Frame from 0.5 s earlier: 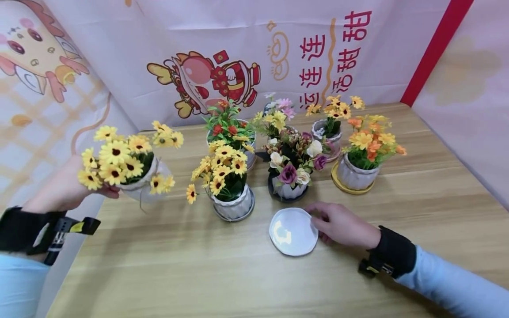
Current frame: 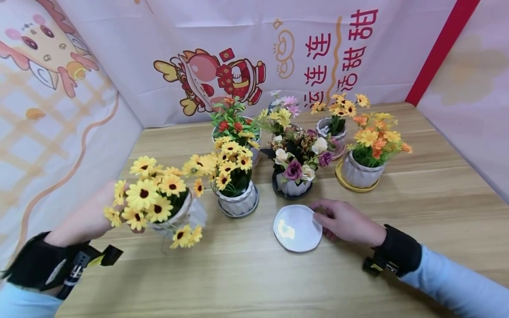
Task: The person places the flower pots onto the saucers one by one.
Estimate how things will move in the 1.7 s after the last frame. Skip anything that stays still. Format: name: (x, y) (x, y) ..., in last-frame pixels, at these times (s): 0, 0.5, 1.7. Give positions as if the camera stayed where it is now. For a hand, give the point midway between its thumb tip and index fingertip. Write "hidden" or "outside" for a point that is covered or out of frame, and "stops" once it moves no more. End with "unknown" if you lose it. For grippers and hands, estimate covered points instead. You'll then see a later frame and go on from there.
white pot of yellow daisies: (165, 207) (226, 228) (298, 222)
left hand: (153, 207) (213, 223) (275, 217)
right hand: (307, 212) (307, 213) (319, 219)

